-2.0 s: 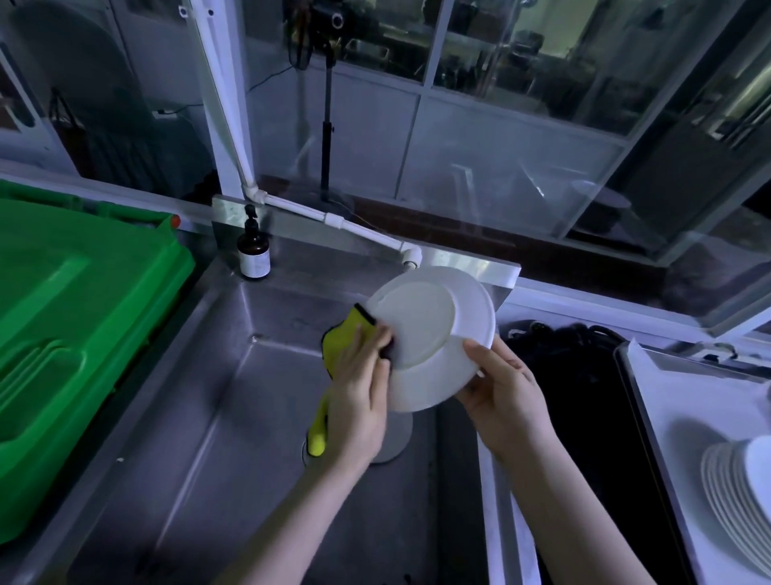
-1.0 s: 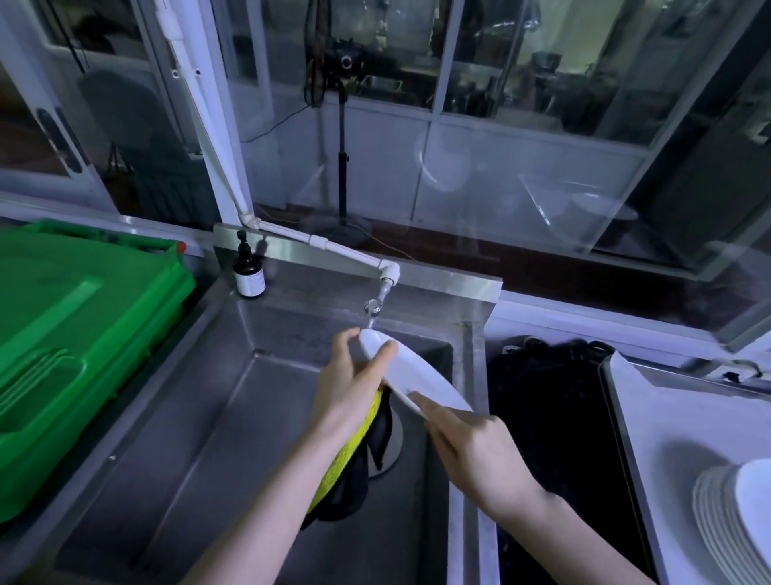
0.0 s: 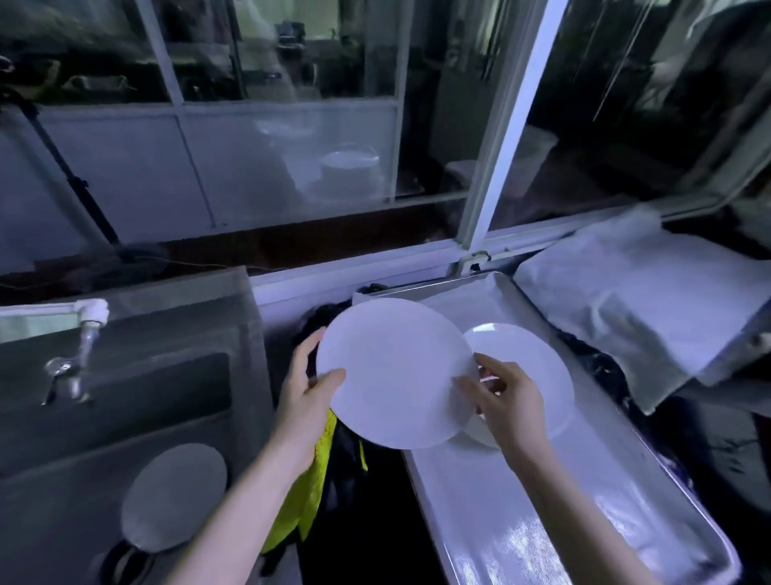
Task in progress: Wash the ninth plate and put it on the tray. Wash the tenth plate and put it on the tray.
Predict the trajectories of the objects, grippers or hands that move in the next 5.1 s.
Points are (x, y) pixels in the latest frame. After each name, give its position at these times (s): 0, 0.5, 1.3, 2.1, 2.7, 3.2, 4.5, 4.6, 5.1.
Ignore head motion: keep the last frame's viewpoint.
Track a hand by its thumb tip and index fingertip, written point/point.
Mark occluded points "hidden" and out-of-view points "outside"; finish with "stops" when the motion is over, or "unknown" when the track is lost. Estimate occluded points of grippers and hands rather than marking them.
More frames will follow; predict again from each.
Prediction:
white round plate: (396, 373) (497, 376) (505, 385) (486, 368) stops
white round plate: (175, 496) (175, 496) (175, 496) (175, 496) (175, 496) (175, 496) (149, 481) (138, 478) (88, 477)
yellow and black cloth: (311, 482) (409, 436) (414, 436) (240, 466) (29, 575) (95, 524) (57, 508) (23, 498) (79, 476)
left hand: (343, 369)/(329, 326) (440, 377)/(450, 336) (455, 380)/(463, 342) (224, 402)/(205, 362) (55, 551)/outside (113, 519)/(89, 478) (44, 525)/(37, 493) (24, 524)/(8, 485) (43, 505)/(46, 442)
right hand: (460, 379)/(462, 363) (554, 384)/(558, 374) (561, 393)/(560, 383) (255, 481)/(255, 454) (94, 504)/(88, 482) (174, 468)/(186, 452) (184, 474)/(176, 472) (181, 471)/(167, 463) (150, 473)/(135, 466)

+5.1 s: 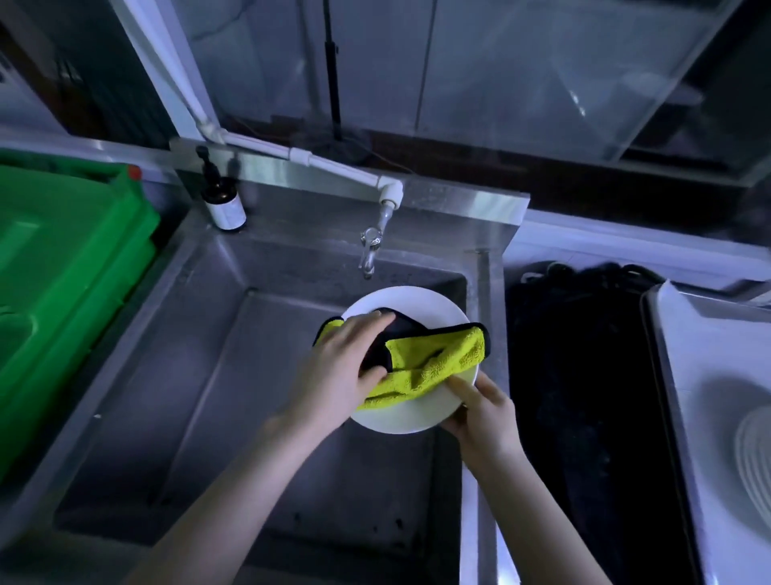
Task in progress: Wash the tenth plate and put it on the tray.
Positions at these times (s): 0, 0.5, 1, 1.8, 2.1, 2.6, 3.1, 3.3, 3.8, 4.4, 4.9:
white round plate: (406, 359) (457, 359) (459, 343) (458, 307) (441, 308) (462, 352) (461, 395) (451, 365) (424, 353) (369, 302) (351, 355)
yellow and black cloth: (407, 357) (389, 368) (434, 379) (391, 366) (445, 314) (400, 368) (401, 404) (399, 405) (375, 392) (339, 364) (283, 372)
left hand: (375, 366)/(392, 315) (435, 350)/(438, 287) (473, 333)/(478, 273) (419, 289)/(412, 229) (472, 354)/(490, 292) (440, 286)/(415, 209) (430, 337)/(416, 304) (385, 323)/(365, 298) (354, 307)/(345, 282) (309, 283)/(300, 274) (315, 291)/(313, 258)
right hand: (447, 381)/(438, 369) (509, 370)/(499, 348) (513, 368)/(500, 349) (513, 327)/(504, 311) (500, 333)/(488, 317) (514, 342)/(498, 327) (479, 342)/(468, 343) (504, 321)/(486, 318) (469, 299)/(451, 295) (425, 268)/(407, 256) (364, 275)/(351, 244)

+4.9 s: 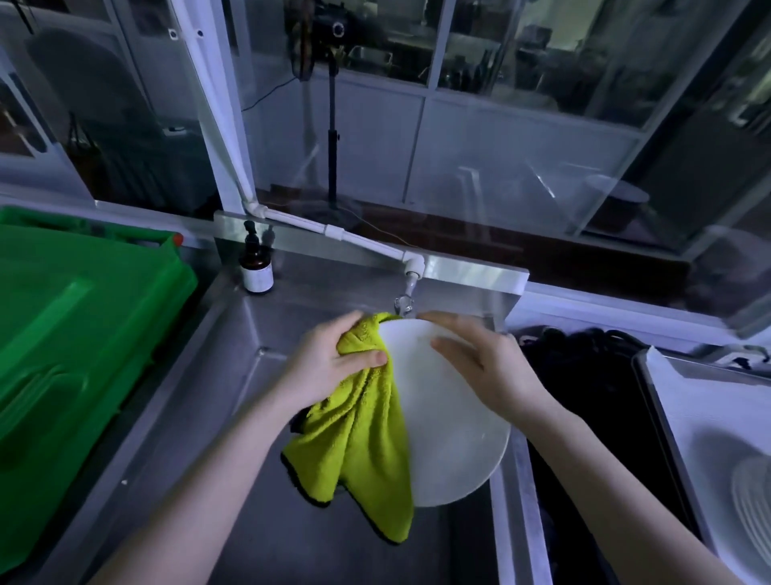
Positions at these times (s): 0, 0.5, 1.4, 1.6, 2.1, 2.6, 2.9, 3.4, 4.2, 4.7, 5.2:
white round plate: (428, 411) (413, 429) (407, 420) (405, 417) (404, 402) (412, 427) (412, 421) (413, 448) (414, 458) (393, 415) (396, 396)
yellow and black cloth: (359, 428) (350, 444) (337, 445) (352, 444) (347, 434) (336, 437) (342, 444) (332, 453) (331, 455) (342, 453) (352, 452)
left hand: (388, 354)/(382, 325) (372, 374)/(369, 342) (359, 359)/(361, 319) (341, 363)/(335, 343) (343, 350)/(339, 338) (367, 361)/(367, 324) (352, 360)/(348, 352) (370, 373)/(373, 341) (381, 378)/(388, 348) (329, 370)/(327, 363) (330, 366)/(328, 368)
right hand: (435, 341)/(422, 314) (430, 361)/(417, 338) (425, 355)/(415, 318) (444, 360)/(441, 326) (450, 345)/(450, 313) (431, 358)/(427, 323) (446, 350)/(439, 334) (417, 368)/(404, 340) (407, 372)/(403, 371) (440, 369)/(439, 385) (457, 357)/(453, 389)

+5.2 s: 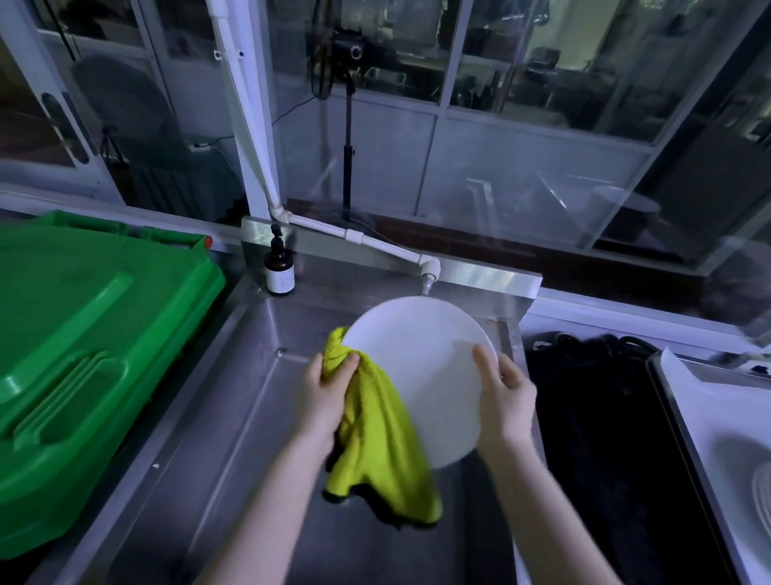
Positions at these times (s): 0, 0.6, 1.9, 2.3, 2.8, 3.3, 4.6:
white round plate: (418, 382) (435, 466) (399, 364) (405, 378) (411, 368) (423, 362) (424, 342)
yellow and black cloth: (376, 434) (360, 467) (345, 391) (364, 327) (380, 334) (348, 404) (399, 395)
left hand: (355, 354)/(353, 355) (396, 392)/(400, 366) (306, 318)/(320, 315) (374, 326)/(373, 285) (385, 323)/(389, 276) (359, 341)/(368, 302) (409, 369)/(432, 329)
right hand: (476, 346)/(472, 377) (424, 369)/(446, 391) (428, 412)/(403, 386) (423, 390)/(413, 392) (429, 370)/(415, 367) (458, 372)/(447, 361) (464, 348)/(448, 338)

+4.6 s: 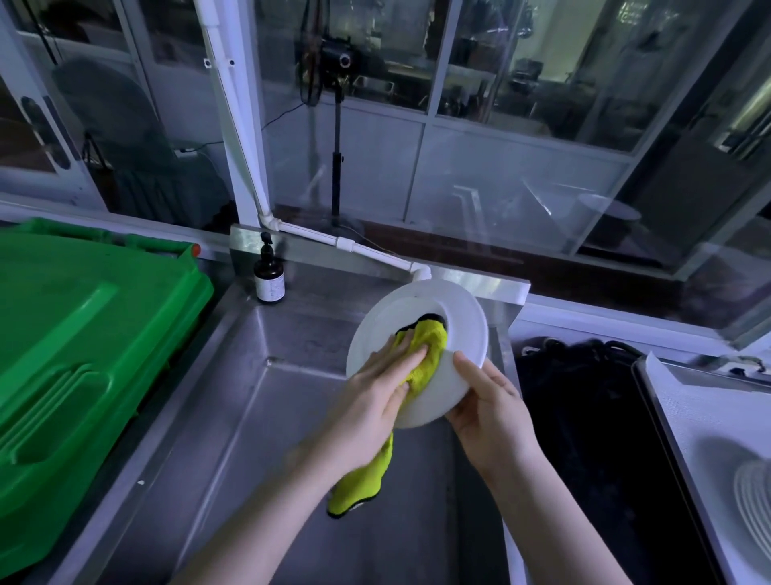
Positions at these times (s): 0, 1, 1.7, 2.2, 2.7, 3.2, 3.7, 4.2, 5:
white round plate: (417, 352) (408, 378) (456, 368) (459, 406) (442, 416) (459, 411) (670, 469) outside outside
yellow and black cloth: (392, 404) (407, 386) (399, 406) (405, 478) (381, 474) stops
left hand: (402, 379)/(425, 339) (408, 370)/(438, 336) (394, 419)/(412, 373) (401, 423)/(421, 384) (402, 375)/(394, 353) (411, 412)/(402, 360) (609, 448)/(622, 392) outside outside
right hand: (456, 358)/(440, 347) (451, 380)/(433, 369) (496, 376)/(482, 362) (487, 412)/(476, 407) (458, 451)/(443, 452) (478, 476)/(477, 426) (740, 505)/(762, 463) outside outside

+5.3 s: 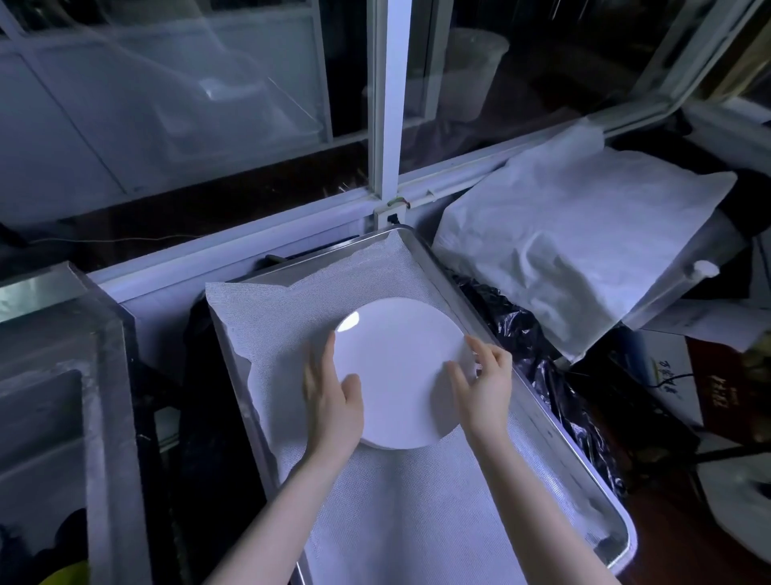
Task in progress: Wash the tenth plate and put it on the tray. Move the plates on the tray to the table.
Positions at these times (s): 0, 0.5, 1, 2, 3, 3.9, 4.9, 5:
white round plate: (402, 373) (399, 372) (397, 369) (494, 487) hidden hidden hidden hidden
stack of white plates: (402, 380) (399, 378) (397, 374) (490, 487) hidden hidden hidden hidden
left hand: (349, 378)/(329, 334) (361, 368)/(330, 334) (356, 368)/(325, 333) (435, 458)/(407, 390) unknown
right hand: (450, 367)/(462, 340) (431, 358)/(461, 338) (430, 358)/(458, 329) (558, 493)/(590, 465) unknown

